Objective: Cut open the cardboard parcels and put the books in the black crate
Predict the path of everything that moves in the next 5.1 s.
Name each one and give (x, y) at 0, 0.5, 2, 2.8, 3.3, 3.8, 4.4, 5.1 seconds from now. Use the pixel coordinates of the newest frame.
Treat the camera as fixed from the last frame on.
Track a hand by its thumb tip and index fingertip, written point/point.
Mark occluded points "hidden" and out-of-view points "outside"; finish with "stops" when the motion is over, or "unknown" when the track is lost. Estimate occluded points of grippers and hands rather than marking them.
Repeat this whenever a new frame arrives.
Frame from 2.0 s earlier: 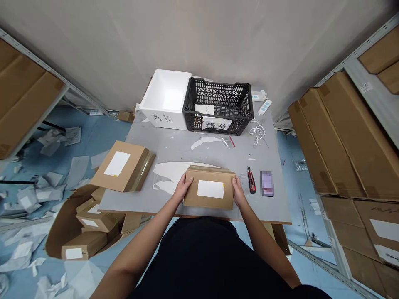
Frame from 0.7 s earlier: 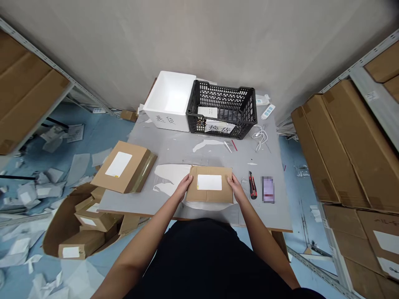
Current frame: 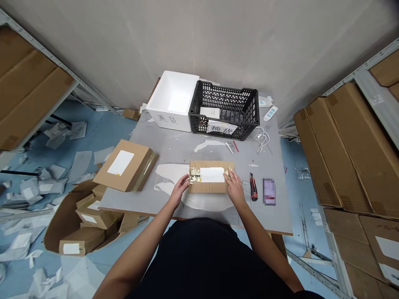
small taped cardboard parcel: (211, 177) (219, 177) (204, 183) (213, 185) (222, 183) (213, 185) (208, 183) (209, 185)
left hand: (188, 181)/(188, 175) (198, 180)/(197, 178) (182, 183)/(184, 180) (194, 186)/(194, 185) (192, 184)/(192, 180) (195, 186)/(194, 178) (190, 186)/(188, 181) (189, 190)/(186, 184)
right hand: (230, 184)/(222, 174) (242, 181)/(239, 174) unknown

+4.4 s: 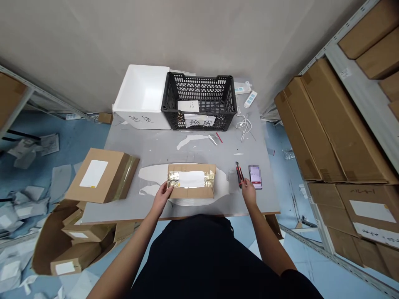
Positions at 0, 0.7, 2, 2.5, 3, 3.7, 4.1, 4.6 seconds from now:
red and black utility knife: (239, 174) (234, 173) (150, 189) (165, 188) (204, 186) (231, 189) stops
left hand: (172, 186)/(171, 181) (172, 190)/(169, 185) (174, 191)/(170, 185) (174, 191)/(170, 186) (174, 191)/(170, 185) (181, 189)/(173, 174) (190, 182)/(192, 167) (191, 180)/(193, 166)
right hand: (243, 182)/(242, 179) (234, 174)/(234, 172) (198, 183)/(183, 180) (207, 183)/(193, 179) (237, 184)/(219, 181) (236, 193)/(235, 183) (227, 192)/(227, 182) (226, 190)/(225, 181)

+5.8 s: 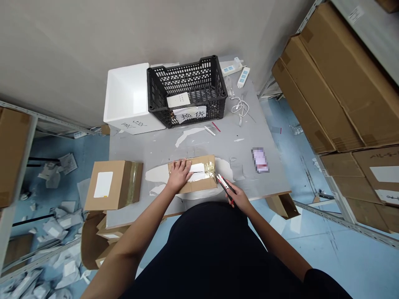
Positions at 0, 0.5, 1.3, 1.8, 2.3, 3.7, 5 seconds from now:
small taped cardboard parcel: (193, 174) (193, 175) (195, 173) (199, 172) (202, 173) (200, 179) (201, 180)
red and black utility knife: (225, 188) (228, 191) (219, 197) (185, 170) (209, 174) (175, 197) (180, 215)
left hand: (192, 173)/(191, 162) (192, 173)/(191, 163) (193, 171)/(191, 161) (198, 183)/(189, 173) (186, 171)/(178, 159) (200, 181)/(196, 168) (201, 181)/(198, 168)
right hand: (227, 189)/(226, 179) (227, 194)/(226, 184) (225, 179)/(222, 179) (210, 154)/(210, 154) (229, 161)/(230, 161) (230, 188)/(223, 173) (234, 198)/(230, 185)

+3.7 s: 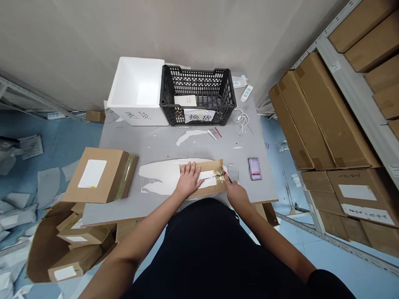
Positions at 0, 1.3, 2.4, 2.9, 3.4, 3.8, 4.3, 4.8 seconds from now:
small taped cardboard parcel: (203, 179) (203, 180) (202, 181) (203, 179) (203, 154) (203, 161) (203, 178) (202, 180)
red and black utility knife: (227, 178) (221, 196) (243, 168) (239, 147) (239, 147) (239, 147) (239, 147) (243, 166)
left hand: (203, 180)/(200, 167) (203, 181)/(201, 167) (176, 172)/(178, 175) (186, 172)/(190, 177) unknown
right hand: (232, 190)/(226, 175) (236, 199)/(232, 187) (238, 172)/(239, 172) (225, 165)/(217, 167) (223, 147)/(220, 146) (221, 160)/(222, 148) (221, 194)/(224, 181) (236, 184)/(235, 176)

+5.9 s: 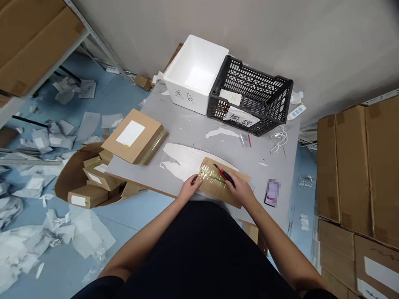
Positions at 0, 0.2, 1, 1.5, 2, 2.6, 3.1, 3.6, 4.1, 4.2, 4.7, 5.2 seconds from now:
red and black utility knife: (225, 175) (201, 176) (193, 172) (196, 169) (203, 174) (233, 184) (264, 198) (292, 214) (360, 238) (377, 244) outside outside
left hand: (202, 181)/(201, 176) (202, 182)/(201, 176) (201, 181)/(200, 175) (201, 181)/(200, 176) (201, 181)/(200, 177) (201, 181)/(200, 177) (201, 181)/(201, 178) (201, 181)/(195, 172) (224, 188)/(229, 171) (225, 187)/(230, 171) (228, 185)/(230, 170) (228, 182)/(230, 169)
right hand: (227, 182)/(225, 173) (220, 185)/(215, 174) (221, 185)/(210, 176) (223, 184)/(209, 176) (226, 185)/(212, 177) (249, 197)/(231, 186) (267, 208)/(245, 194) (270, 216)/(264, 202) (256, 206)/(254, 195) (256, 206)/(254, 196) (259, 209)/(255, 197) (255, 215)/(253, 202)

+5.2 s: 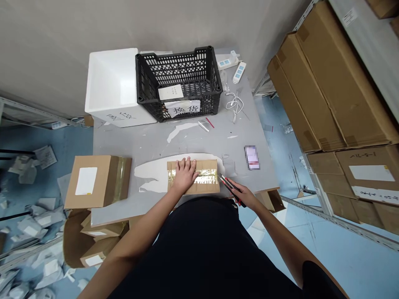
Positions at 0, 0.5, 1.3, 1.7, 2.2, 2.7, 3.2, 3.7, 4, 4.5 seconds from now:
small taped cardboard parcel: (193, 177) (194, 177) (193, 178) (194, 178) (192, 170) (190, 167) (195, 169) (194, 175) (190, 175) hidden
red and black utility knife: (230, 188) (231, 188) (231, 196) (226, 186) (216, 153) (195, 138) (227, 171) (226, 180) stops
left hand: (198, 173)/(196, 161) (204, 188)/(202, 169) (204, 187)/(202, 169) (185, 168)/(180, 157) (177, 177)/(175, 173) (185, 179)/(187, 180) (193, 160)/(193, 149) (189, 170)/(182, 157) (191, 179)/(190, 164) unknown
right hand: (231, 189)/(228, 178) (231, 189)/(228, 179) (233, 200)/(230, 189) (227, 186)/(226, 185) (217, 154)/(215, 153) (193, 135)/(195, 137) (229, 169)/(229, 169) (226, 181)/(226, 172) stops

